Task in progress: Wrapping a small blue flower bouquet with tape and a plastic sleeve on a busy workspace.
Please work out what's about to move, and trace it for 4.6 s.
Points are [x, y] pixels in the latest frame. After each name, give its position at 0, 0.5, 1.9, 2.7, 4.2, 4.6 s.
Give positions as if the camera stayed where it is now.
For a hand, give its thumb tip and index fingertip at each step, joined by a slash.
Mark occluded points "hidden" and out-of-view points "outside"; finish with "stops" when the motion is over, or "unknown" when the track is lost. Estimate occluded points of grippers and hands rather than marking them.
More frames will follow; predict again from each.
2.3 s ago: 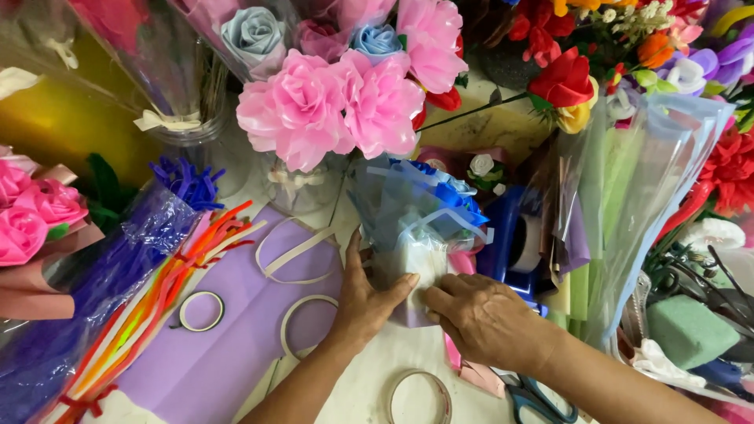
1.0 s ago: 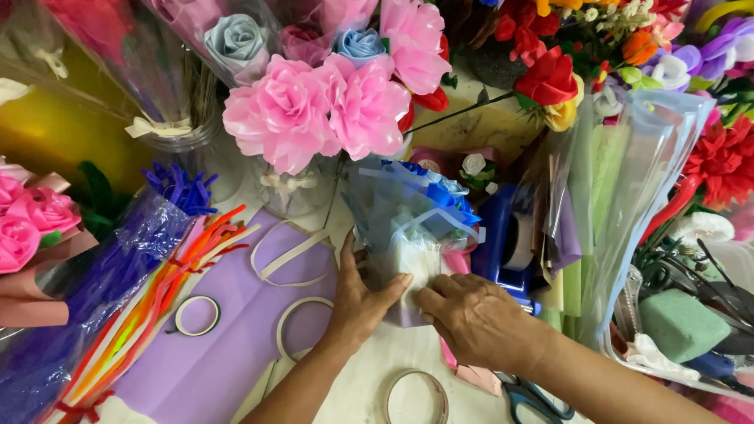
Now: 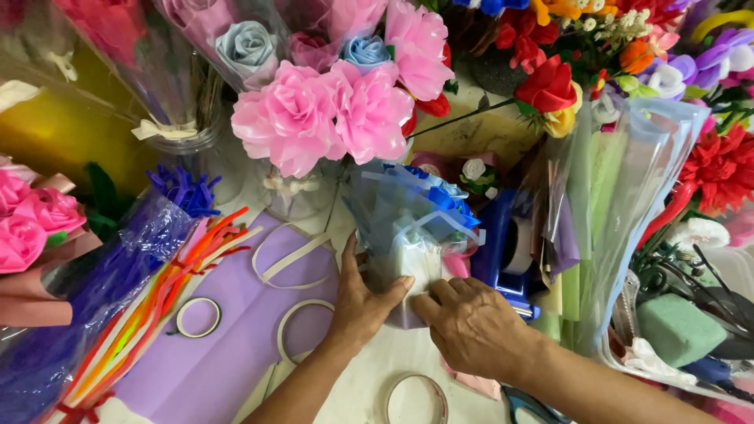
right hand: [435, 317]/[428, 309] [439, 310]/[447, 316] [439, 324]/[427, 317] [434, 322]/[439, 322] [495, 381]/[495, 356] [431, 338]/[438, 281]

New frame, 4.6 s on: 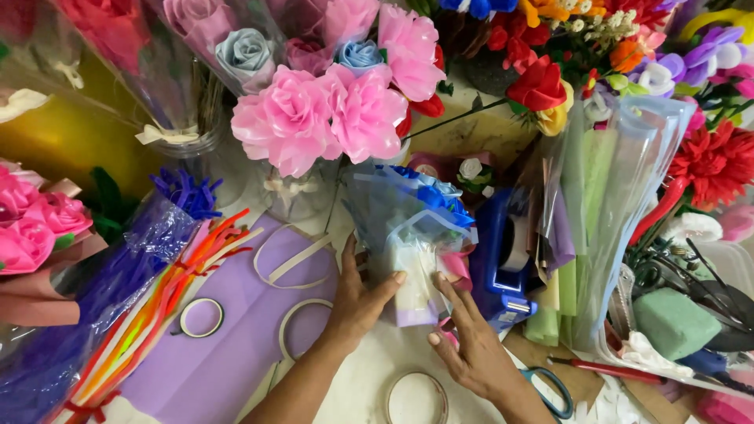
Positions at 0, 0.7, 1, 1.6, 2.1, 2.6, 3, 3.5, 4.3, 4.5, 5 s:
small blue rose bouquet: [412, 240] [411, 240] [411, 240] [412, 239] [411, 238] [433, 243] [393, 247] [378, 251] [397, 262] [407, 257] [402, 254]
left hand: [399, 276]/[355, 234] [399, 273]/[353, 232] [398, 274]/[352, 232] [399, 274]/[351, 234] [400, 276]/[349, 235] [386, 287]/[358, 244] [376, 354]/[335, 301] [408, 343]/[385, 301] [450, 352]/[435, 313] [447, 338]/[441, 305] [409, 320]/[418, 296]
right hand: [431, 336]/[437, 280] [410, 342]/[426, 281] [403, 351]/[415, 290] [419, 366]/[424, 310] [375, 332]/[414, 263] [449, 319]/[481, 267] [474, 308]/[447, 269] [434, 297]/[406, 283] [440, 323]/[430, 295] [453, 302]/[415, 286] [442, 303]/[422, 272]

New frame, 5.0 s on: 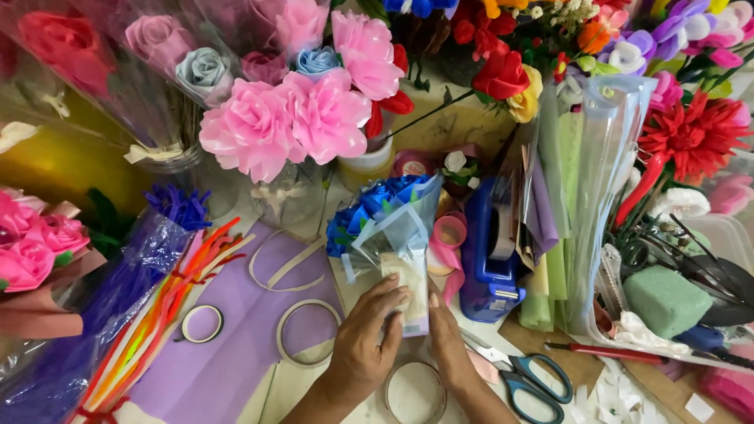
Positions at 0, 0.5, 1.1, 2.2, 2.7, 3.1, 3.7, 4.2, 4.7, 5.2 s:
white double-sided tape roll: [309, 333] [309, 333] [309, 333] [309, 333] [315, 329] [314, 328] [368, 381] [414, 397] [423, 396] [512, 399]
left hand: [396, 313]/[404, 290] [419, 320]/[414, 290] [417, 339]/[423, 313] [429, 401]/[452, 371] [332, 355]/[313, 329] [342, 363]/[325, 340] [374, 417]/[368, 411] outside outside outside
right hand: [431, 295]/[413, 267] [436, 301]/[419, 278] [438, 299]/[417, 281] [470, 388]/[461, 383] [512, 394]/[507, 380] [495, 390]/[490, 381] [467, 412]/[457, 397] [446, 408]/[445, 408] [465, 401]/[463, 394] outside/[529, 377]

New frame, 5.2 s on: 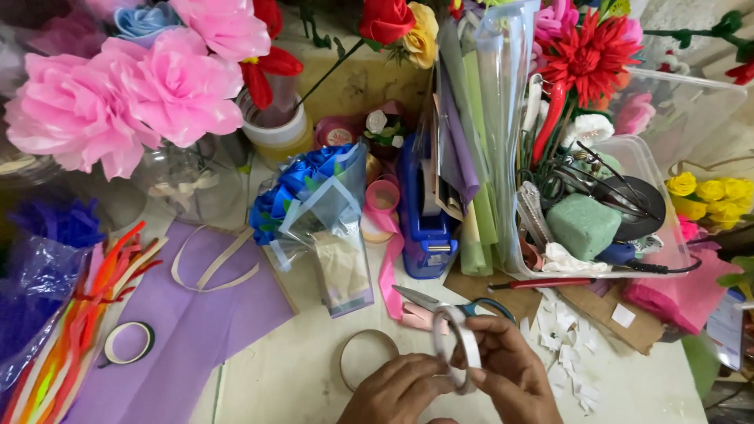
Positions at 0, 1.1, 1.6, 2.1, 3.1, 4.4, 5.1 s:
small blue rose bouquet: [323, 226] [317, 226] [321, 250] [342, 234] [304, 230] stops
white double-sided tape roll: [455, 347] [499, 313] stops
left hand: outside/[459, 381] [317, 280]/[319, 258] [316, 311]/[320, 256] [343, 282]/[330, 252] [255, 309]/[224, 275] [232, 313]/[237, 307] [219, 305]/[228, 312]
right hand: [473, 371]/[468, 324] [315, 287]/[367, 215] [385, 293]/[385, 221] [382, 262]/[380, 251] [343, 248]/[364, 208] [480, 336]/[476, 309] [478, 340]/[473, 307]

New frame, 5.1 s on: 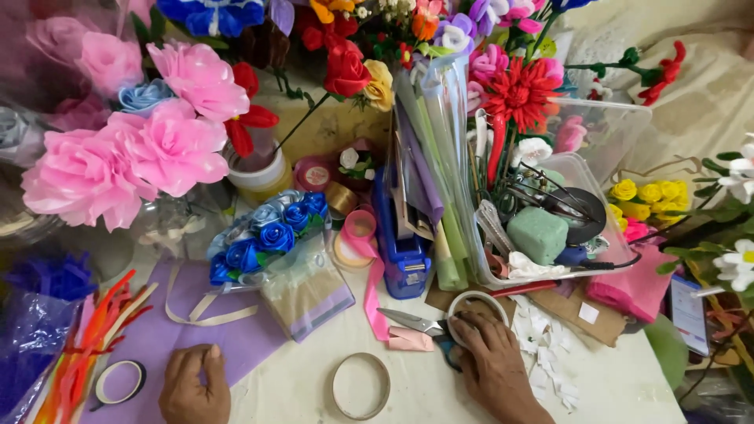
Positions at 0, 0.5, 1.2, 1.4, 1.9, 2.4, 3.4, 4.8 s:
white double-sided tape roll: [477, 320] [477, 320] [477, 320] [477, 320] [477, 320] [462, 339] [480, 326] [480, 326]
blue-edged translucent wrapping sheets: [454, 159] [454, 159] [454, 159] [454, 159] [454, 159] [454, 159] [476, 159] [428, 123]
left hand: [210, 345]/[219, 352] [210, 345]/[219, 347] [214, 346]/[220, 352] [207, 348]/[216, 351] [203, 352]/[212, 352] [268, 318]/[261, 305] [473, 234]/[428, 189] [417, 187]/[405, 159]
right hand: [461, 351]/[453, 320] [460, 348]/[456, 319] [464, 345]/[462, 314] [465, 345]/[462, 314] [462, 346]/[459, 316] [447, 334]/[444, 308] [486, 207]/[490, 221] [467, 194]/[464, 158]

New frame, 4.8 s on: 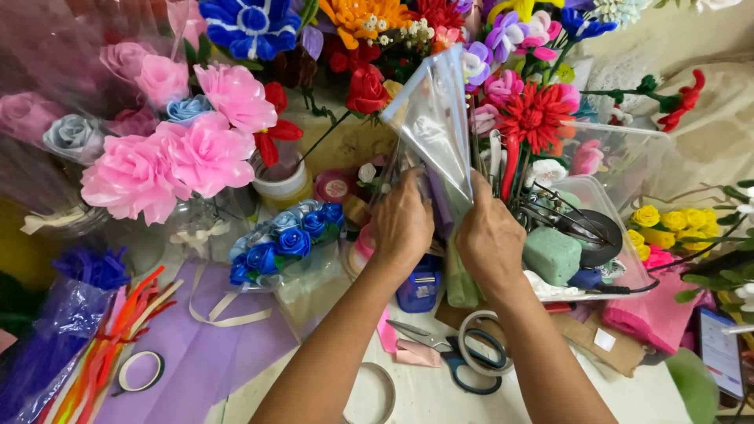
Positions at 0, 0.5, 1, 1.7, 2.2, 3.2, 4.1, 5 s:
blue-edged translucent wrapping sheets: [441, 141] [442, 143] [468, 157] [443, 160] [472, 142] [452, 169] [466, 171] [494, 177]
clear plastic sleeve: hidden hidden [402, 169] [342, 232] [333, 236] [328, 246] [341, 240] [325, 272]
left hand: [428, 202]/[418, 174] [425, 198]/[384, 174] [385, 218]/[386, 214] [307, 307]/[308, 295] [298, 314]/[299, 300] [297, 321]/[300, 306] [311, 312]/[313, 296] [307, 321]/[295, 279]
right hand: [477, 211]/[474, 176] [482, 222]/[472, 182] [477, 217]/[485, 183] [427, 226]/[444, 181] [500, 184]/[501, 128] [466, 200]/[449, 145] [463, 183]/[462, 181] [558, 131]/[561, 156]

